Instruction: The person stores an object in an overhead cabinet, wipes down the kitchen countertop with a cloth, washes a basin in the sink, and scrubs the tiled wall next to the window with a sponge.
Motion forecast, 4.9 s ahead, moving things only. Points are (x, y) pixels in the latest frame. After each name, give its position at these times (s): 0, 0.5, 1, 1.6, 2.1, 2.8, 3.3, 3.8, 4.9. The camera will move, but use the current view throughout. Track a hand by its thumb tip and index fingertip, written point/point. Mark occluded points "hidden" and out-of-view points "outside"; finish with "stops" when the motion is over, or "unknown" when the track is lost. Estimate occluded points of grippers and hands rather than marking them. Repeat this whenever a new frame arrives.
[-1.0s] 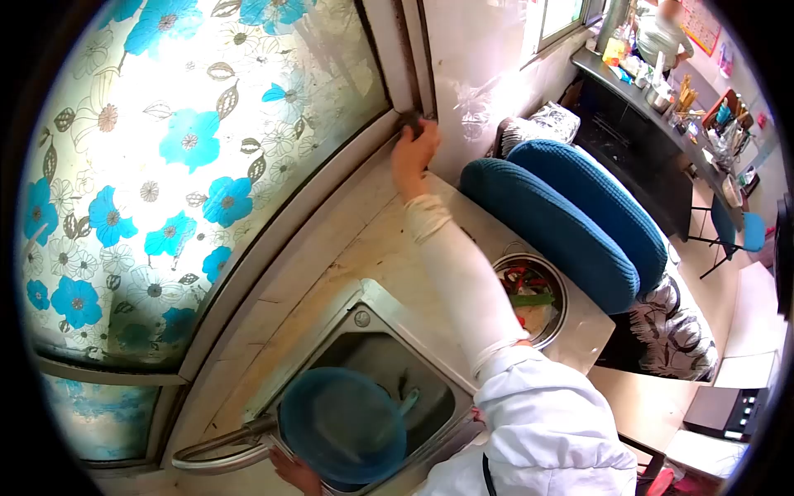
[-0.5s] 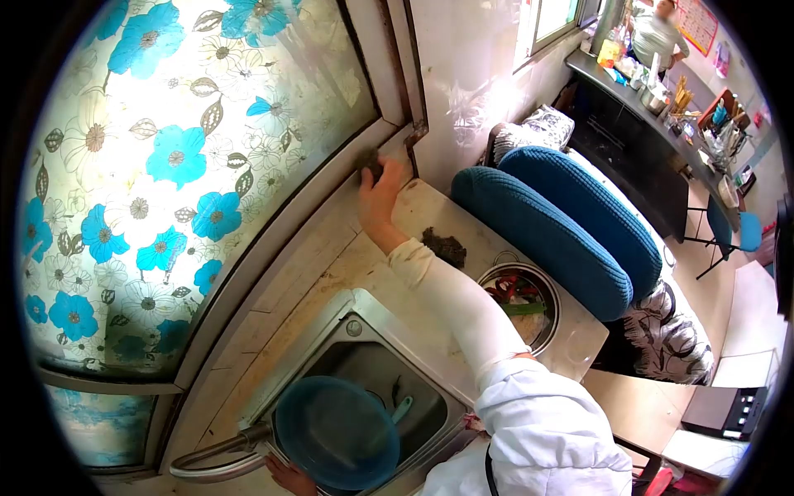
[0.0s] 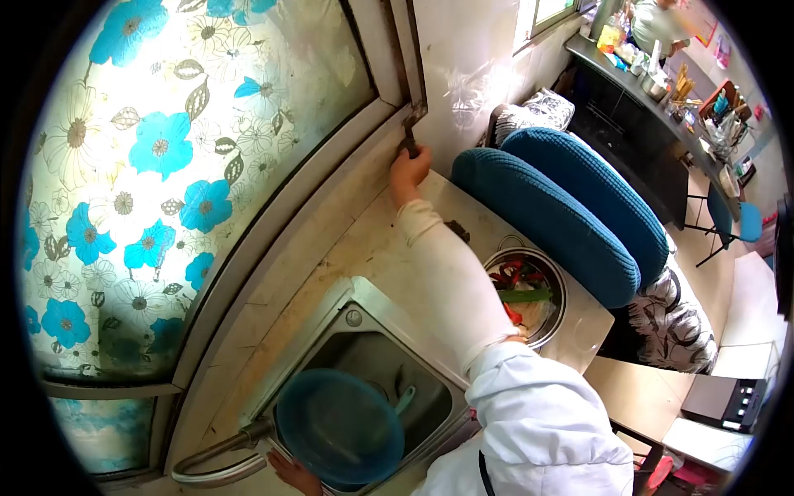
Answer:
small dark scouring pad: (408, 150) (408, 159) (406, 170) (393, 178) (394, 173) (396, 165) (395, 162) (396, 137) (327, 258)
right hand: (399, 149)/(406, 147) (409, 163)/(413, 157) (397, 180)/(397, 179) (397, 182)/(402, 182) unknown

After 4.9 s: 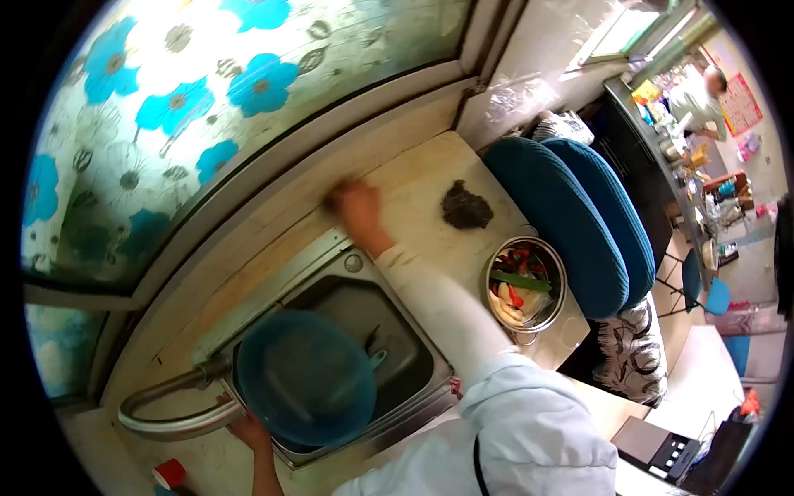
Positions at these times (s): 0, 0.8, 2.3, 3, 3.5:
small dark scouring pad: (337, 198) (268, 264) (371, 207) (277, 257) (236, 287)
right hand: (341, 202)/(340, 198) (298, 239)/(298, 236) (364, 223)/(361, 213) (291, 250)/(292, 241) (243, 282)/(242, 276)

